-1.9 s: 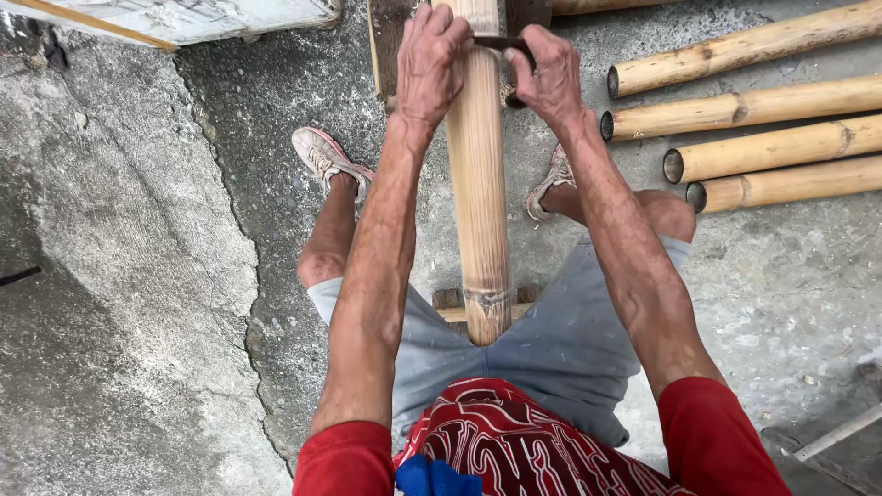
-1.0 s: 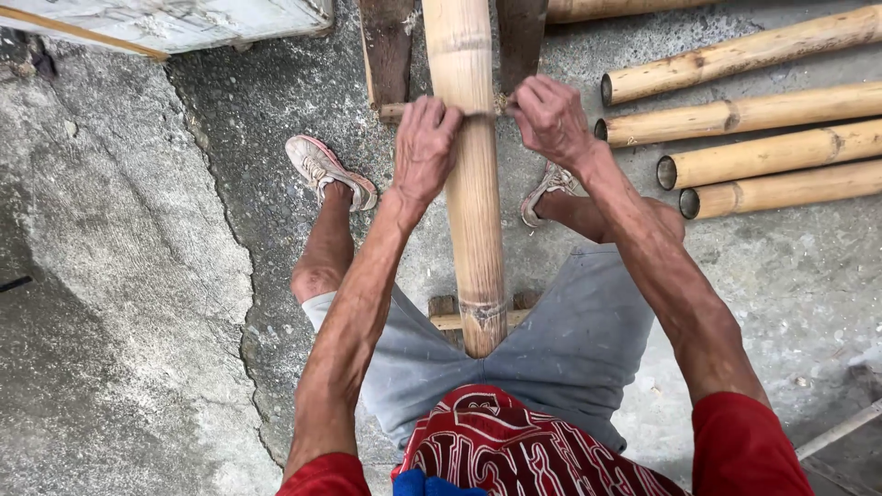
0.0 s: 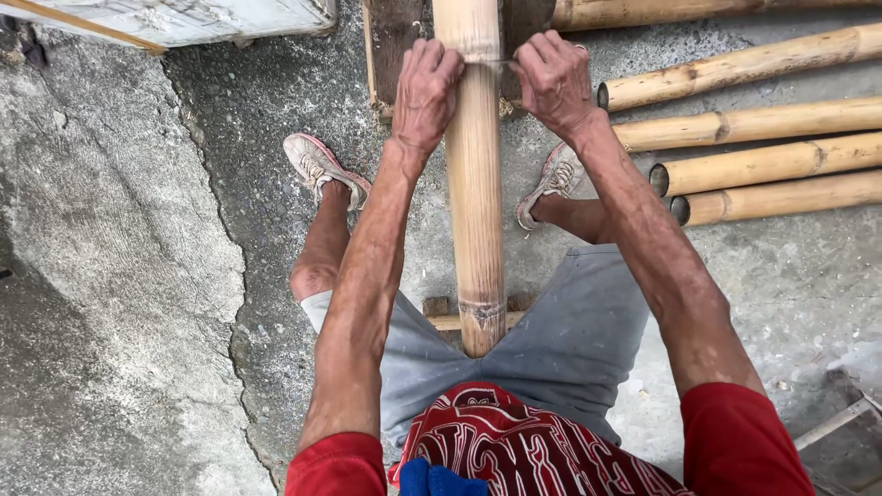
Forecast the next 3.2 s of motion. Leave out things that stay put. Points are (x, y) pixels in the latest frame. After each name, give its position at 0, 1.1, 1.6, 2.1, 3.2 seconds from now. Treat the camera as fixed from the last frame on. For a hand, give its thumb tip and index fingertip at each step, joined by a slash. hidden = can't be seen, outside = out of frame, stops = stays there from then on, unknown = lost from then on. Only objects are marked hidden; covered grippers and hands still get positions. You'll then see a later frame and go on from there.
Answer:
thick pale scraped bamboo pole: (474, 145) (474, 145) (474, 145) (470, 127) (496, 142)
dark metal scraping knife: (507, 63) (509, 70) (505, 58) (508, 50) (515, 33)
left hand: (455, 62)/(451, 69) (457, 75)/(453, 79) (453, 65)/(448, 74) (507, 135)/(448, 91) (467, 48)/(466, 45)

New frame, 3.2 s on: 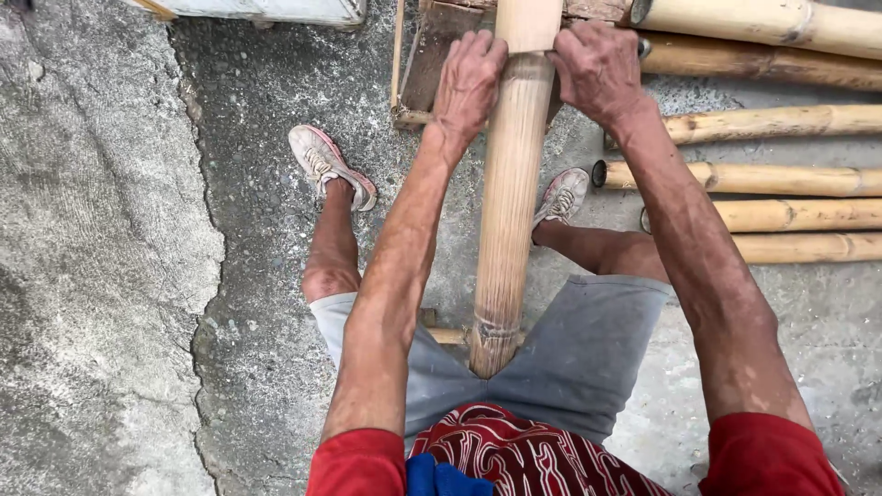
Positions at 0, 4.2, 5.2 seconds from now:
dark metal scraping knife: (547, 52) (517, 124) (519, 100)
left hand: (494, 59)/(494, 55) (467, 125)/(478, 119) (470, 118)/(473, 117)
right hand: (552, 56)/(568, 62) (543, 124)/(535, 123) (528, 103)/(539, 108)

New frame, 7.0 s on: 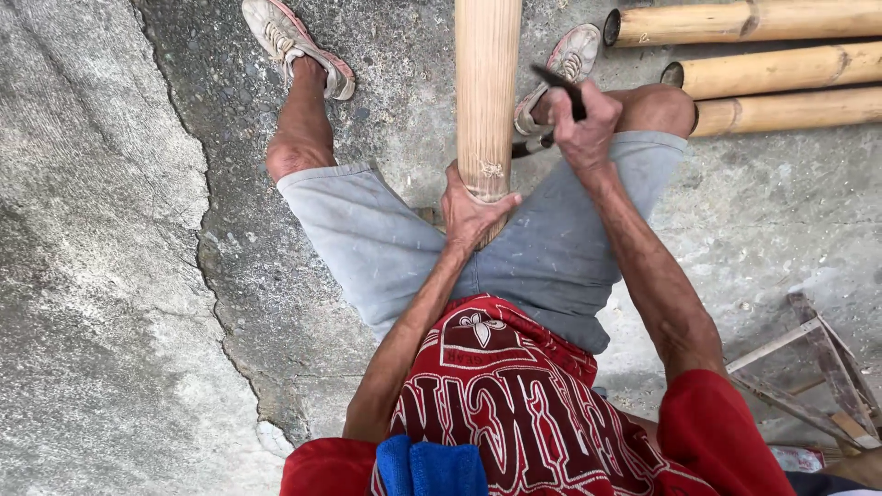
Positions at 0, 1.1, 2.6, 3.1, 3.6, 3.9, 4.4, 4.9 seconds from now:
dark metal scraping knife: (554, 124) (518, 164) hidden (519, 15) (508, 168) (505, 191) (523, 76) (511, 187)
left hand: (518, 198)/(459, 160) (480, 183)/(483, 166) outside (467, 21)/(474, 8) (457, 188)/(466, 173) (461, 210)/(468, 191) (473, 83)/(475, 78) (465, 196)/(471, 182)
right hand: (558, 88)/(568, 106) (528, 169)/(534, 163) unknown

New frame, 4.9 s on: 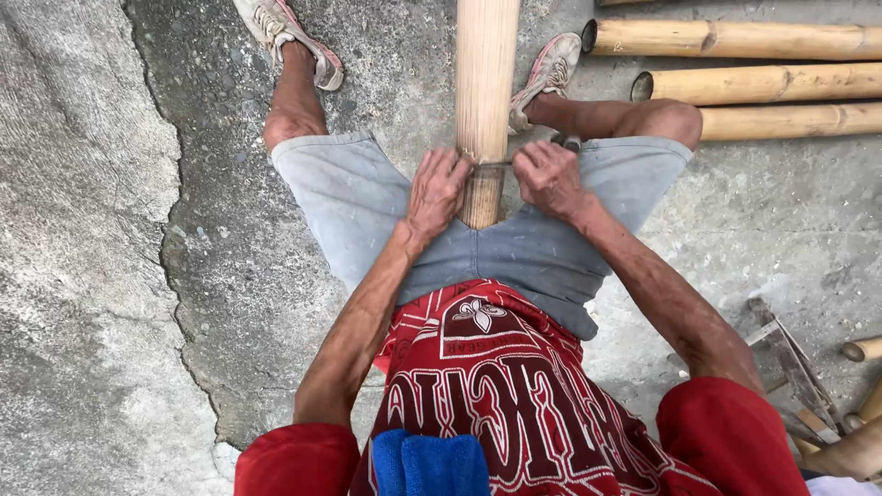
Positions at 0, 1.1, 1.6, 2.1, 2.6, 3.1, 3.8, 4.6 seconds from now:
dark metal scraping knife: (507, 164) (504, 178) (516, 98) (514, 149) (504, 154) (511, 74) (501, 146) (499, 174)
left hand: (463, 173)/(469, 159) (463, 181)/(466, 173) (473, 103)/(473, 100) (466, 160)/(474, 141) (460, 161)/(462, 154) (465, 76)/(468, 71) (451, 159)/(461, 147) (451, 189)/(458, 178)
right hand: (520, 158)/(522, 155) (509, 174)/(523, 172) (525, 105)/(539, 109) (527, 146)/(537, 154) (508, 161)/(520, 158) (525, 80)/(534, 77) (515, 151)/(517, 144) (510, 182)/(511, 176)

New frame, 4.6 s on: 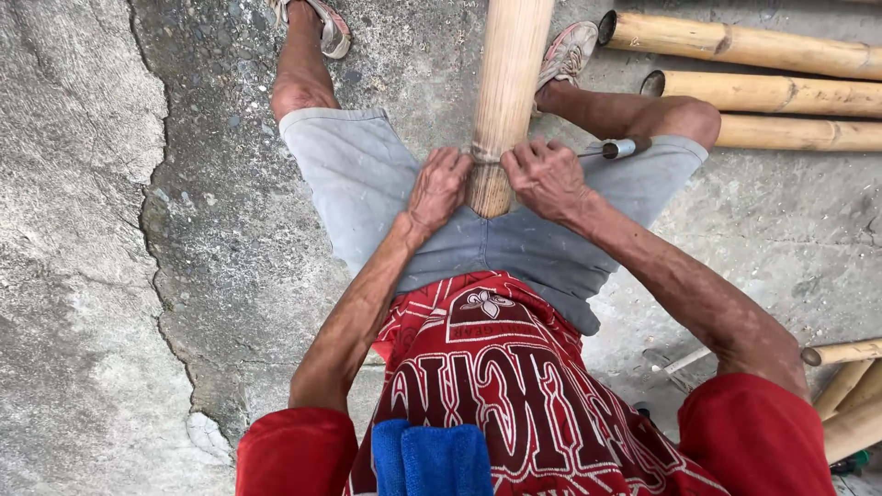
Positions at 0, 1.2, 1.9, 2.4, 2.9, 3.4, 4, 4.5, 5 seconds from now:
dark metal scraping knife: (510, 160) (520, 99) (522, 78) (517, 95) (509, 141) (523, 29) (500, 155) (515, 93) (507, 93)
left hand: (460, 173)/(469, 162) (461, 106)/(469, 94) (464, 88)/(480, 75) (470, 102)/(479, 87) (467, 156)/(477, 141) (476, 36)/(486, 21) (465, 169)/(473, 154) (481, 96)/(486, 87) (464, 105)/(474, 90)
right hand: (521, 168)/(522, 161) (529, 98)/(541, 105) (525, 85)/(539, 87) (531, 97)/(534, 96) (519, 154)/(525, 146) (527, 43)/(538, 47) (514, 160)/(517, 157) (520, 100)/(532, 99) (525, 102)/(519, 89)

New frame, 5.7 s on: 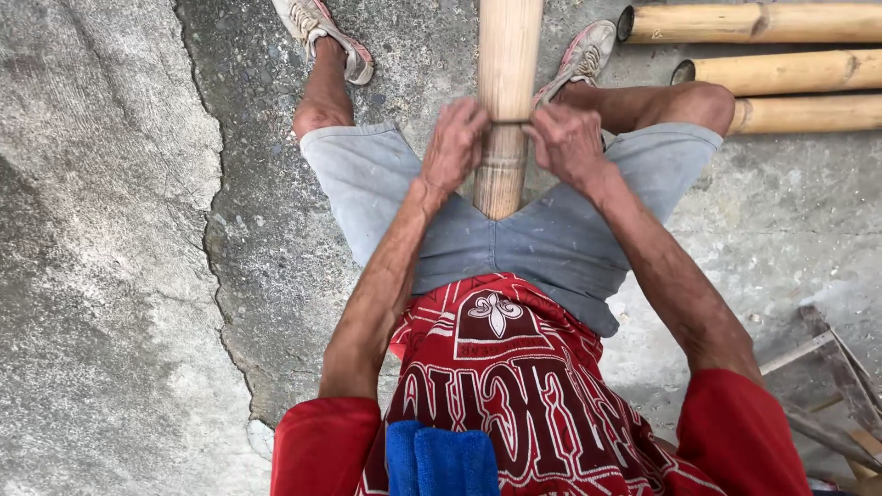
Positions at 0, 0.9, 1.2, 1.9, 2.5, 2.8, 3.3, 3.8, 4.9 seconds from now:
thick pale scraped bamboo pole: (509, 48) (509, 48) (509, 48) (509, 48) (509, 48) (509, 48) outside outside outside
dark metal scraping knife: (524, 123) (518, 132) (519, 147) (539, 112) (523, 155) (527, 34) outside outside (540, 96)
left hand: (480, 125)/(485, 122) (485, 142)/(490, 128) (487, 167)/(492, 157) (492, 118)/(491, 109) (472, 168)/(477, 159) (486, 46)/(479, 31) (498, 144)/(500, 133) (525, 80)/(468, 56) (495, 108)/(501, 96)
right hand: (530, 127)/(541, 127) (533, 133)/(534, 130) (536, 148)/(541, 146) (553, 119)/(553, 115) (530, 156)/(537, 152) (541, 36)/(551, 40) outside outside (561, 104)/(555, 96)

